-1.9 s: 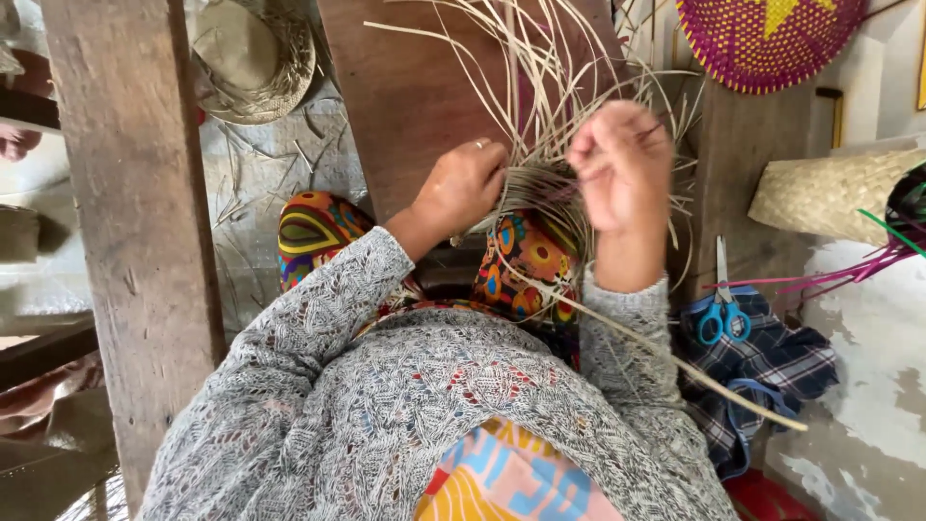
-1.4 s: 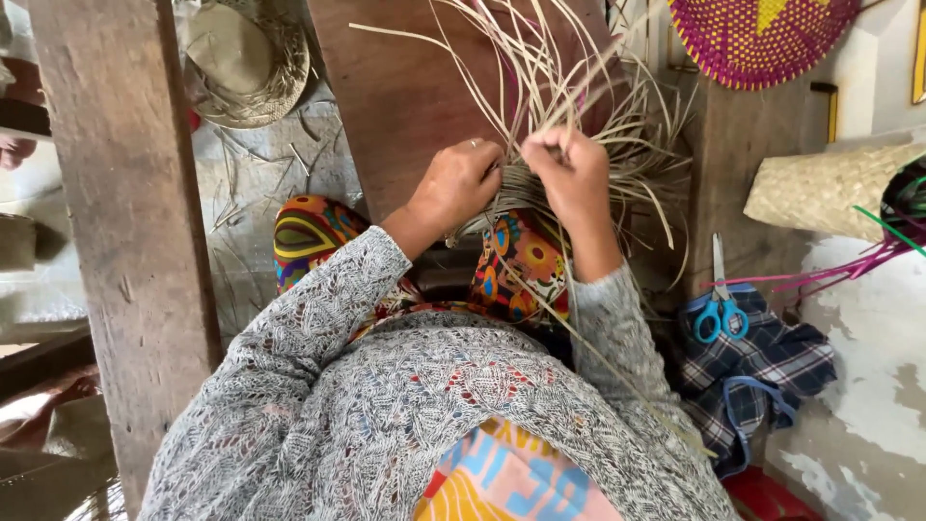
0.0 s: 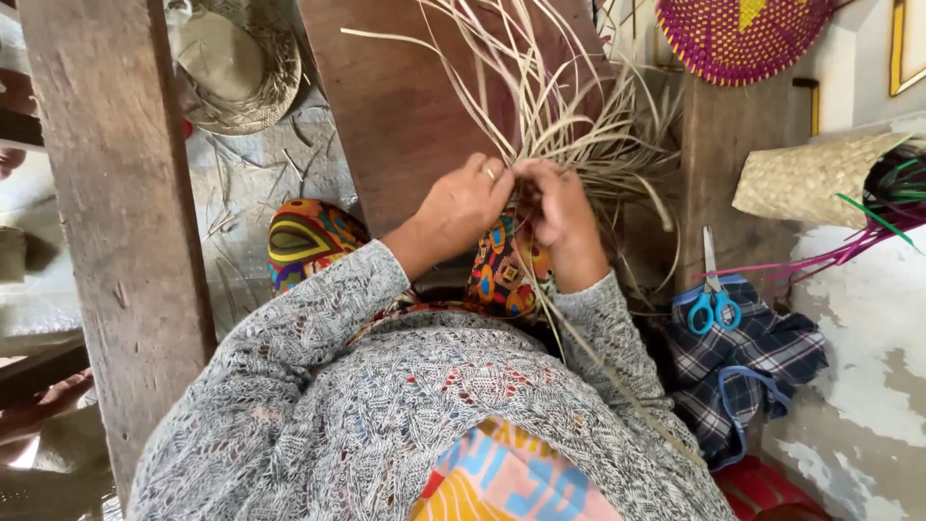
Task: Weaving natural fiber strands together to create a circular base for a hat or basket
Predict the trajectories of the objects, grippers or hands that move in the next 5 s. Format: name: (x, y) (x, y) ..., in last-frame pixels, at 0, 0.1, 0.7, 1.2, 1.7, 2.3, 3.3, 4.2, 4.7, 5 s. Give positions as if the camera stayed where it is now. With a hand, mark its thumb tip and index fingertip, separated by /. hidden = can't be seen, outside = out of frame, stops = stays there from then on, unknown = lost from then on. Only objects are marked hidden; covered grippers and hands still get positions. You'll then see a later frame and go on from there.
left hand: (494, 172)/(497, 168) (498, 172)/(499, 169) (500, 168)/(502, 157) (499, 176)/(495, 168) (495, 174)/(488, 172) (499, 173)/(492, 166) (509, 179)/(493, 173) (505, 171)/(500, 157) (506, 171)/(494, 150) (498, 166)/(495, 149)
right hand: (519, 163)/(517, 166) (522, 154)/(522, 158) (499, 165)/(501, 152) (503, 160)/(506, 155) (508, 207)/(517, 211) (543, 157)/(544, 141) (499, 262)/(494, 266) (514, 176)/(507, 158) (508, 169)/(504, 151) (502, 160)/(507, 166)

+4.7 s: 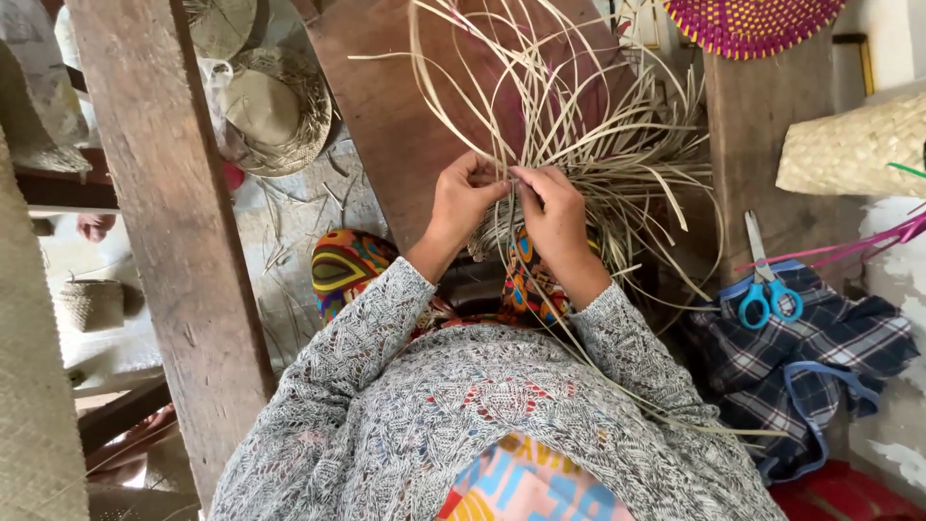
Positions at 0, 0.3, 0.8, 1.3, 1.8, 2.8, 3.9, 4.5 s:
left hand: (518, 186)/(505, 166) (512, 181)/(507, 165) (476, 204)/(456, 216) (501, 185)/(493, 175) (399, 147)/(399, 145) (500, 193)/(505, 189) (506, 197)/(513, 185) (501, 191)/(506, 181)
right hand: (520, 183)/(513, 167) (512, 176)/(517, 181) (516, 196)/(507, 186) (521, 183)/(511, 139) (506, 180)/(509, 146) (504, 207)/(503, 218) (525, 186)/(523, 176) (605, 195)/(605, 183)

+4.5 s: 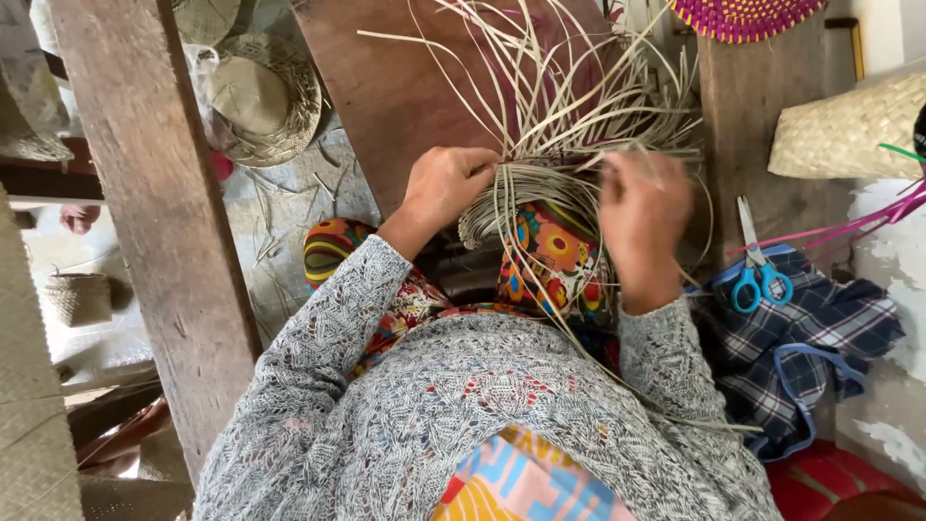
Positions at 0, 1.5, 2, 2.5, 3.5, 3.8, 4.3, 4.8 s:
left hand: (495, 174)/(501, 164) (496, 175)/(492, 178) (492, 177)/(486, 180) (465, 179)/(481, 188) (500, 177)/(494, 177) (492, 178)/(493, 175) (498, 177)/(500, 172) (501, 172)/(503, 171)
right hand: (600, 176)/(600, 163) (500, 169)/(500, 142) (497, 165)/(498, 163) (498, 162)/(500, 165) (501, 177)/(508, 170) (611, 166)/(615, 165) (512, 157)/(513, 158) (502, 186)/(500, 189)

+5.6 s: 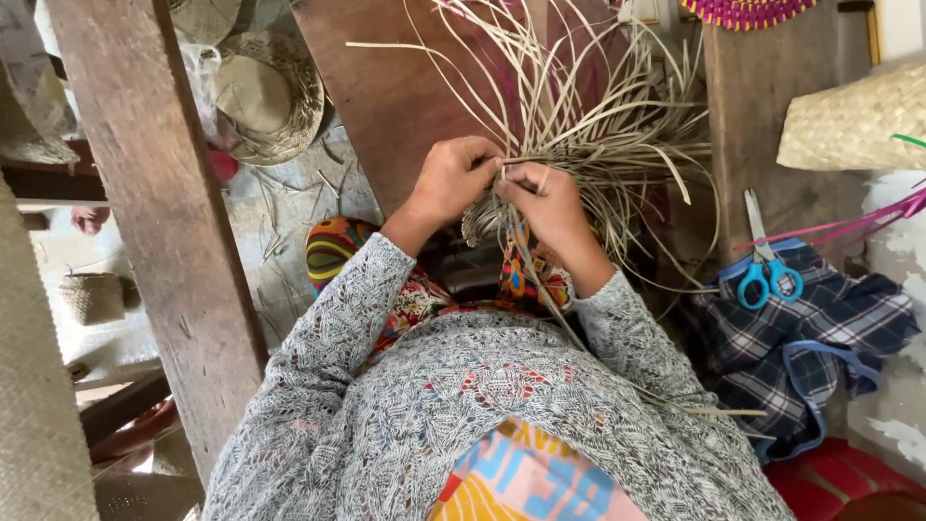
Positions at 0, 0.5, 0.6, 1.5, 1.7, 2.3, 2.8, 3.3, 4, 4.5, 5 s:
left hand: (503, 165)/(505, 162) (504, 161)/(506, 157) (505, 161)/(508, 154) (511, 164)/(515, 156) (514, 166)/(515, 159) (510, 161)/(503, 156) (510, 163)/(501, 160) (514, 166)/(514, 163) (510, 156)/(512, 146) (507, 159)/(517, 140) (502, 160)/(504, 136)
right hand: (500, 184)/(499, 181) (539, 150)/(546, 139) (530, 157)/(534, 142) (518, 158)/(520, 149) (520, 155)/(525, 149) (517, 183)/(520, 174) (506, 185)/(520, 179) (566, 145)/(562, 148) (535, 157)/(519, 141) (532, 152)/(517, 141) (529, 161)/(537, 159)

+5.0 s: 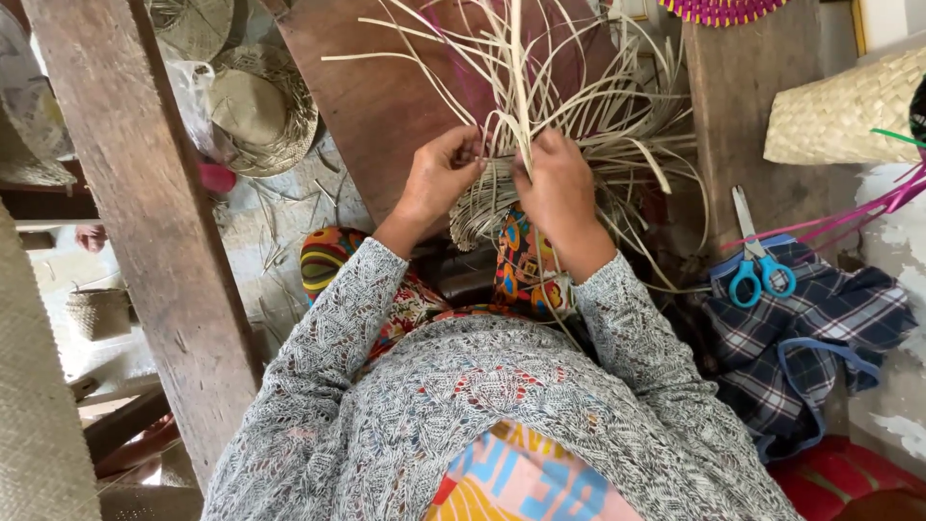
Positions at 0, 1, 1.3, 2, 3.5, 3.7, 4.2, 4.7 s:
unfinished straw weaving with loose strands: (524, 162) (522, 163) (524, 166) (519, 165) (515, 168) (523, 169) (541, 191) (541, 199)
left hand: (488, 166)/(489, 142) (483, 170)/(477, 163) (490, 164)/(482, 160) (488, 177)/(482, 161) (486, 174)/(487, 163) (486, 175)/(487, 165) (512, 243)/(527, 232) (522, 250)/(534, 237)
right hand: (515, 166)/(522, 163) (495, 186)/(496, 182) (491, 225)/(488, 208) (481, 140)/(503, 151) (720, 134)/(625, 117) (636, 132)/(572, 123) (543, 211)/(546, 207) (551, 206)/(558, 204)

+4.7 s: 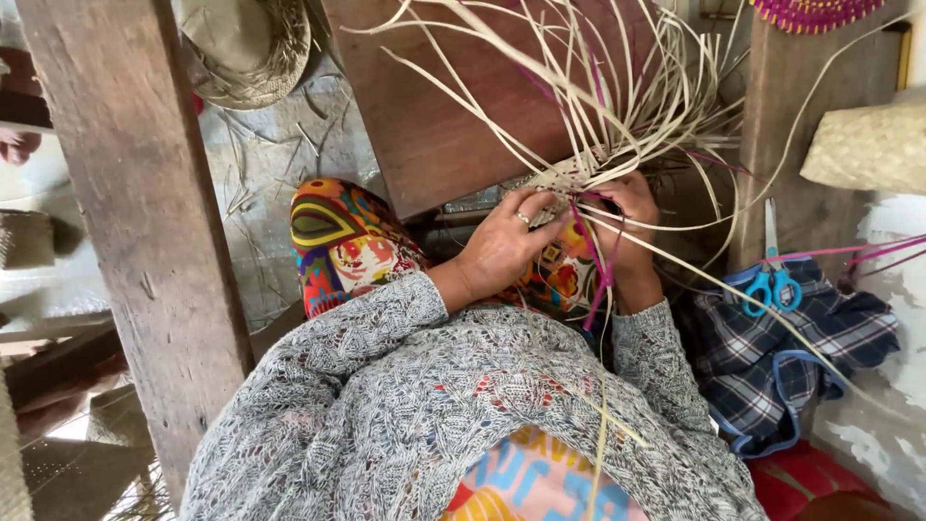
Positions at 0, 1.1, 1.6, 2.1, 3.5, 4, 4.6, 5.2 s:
unfinished straw weaving with loose strands: (576, 179) (565, 135) (571, 135) (567, 136) (575, 136) (572, 138) stops
left hand: (549, 231)/(563, 219) (521, 151)/(544, 126) (528, 156)/(549, 128) (530, 148)/(541, 125) (527, 125)/(526, 97) (533, 154)/(534, 136) (538, 147)/(540, 141) (533, 131)/(522, 122)
right hand: (583, 189)/(591, 188) (555, 157)/(557, 144) (545, 143)/(550, 136) (547, 151)/(547, 135) (565, 145)/(563, 140) (589, 135)/(591, 130) (613, 134)/(614, 128) (599, 140)/(586, 128)

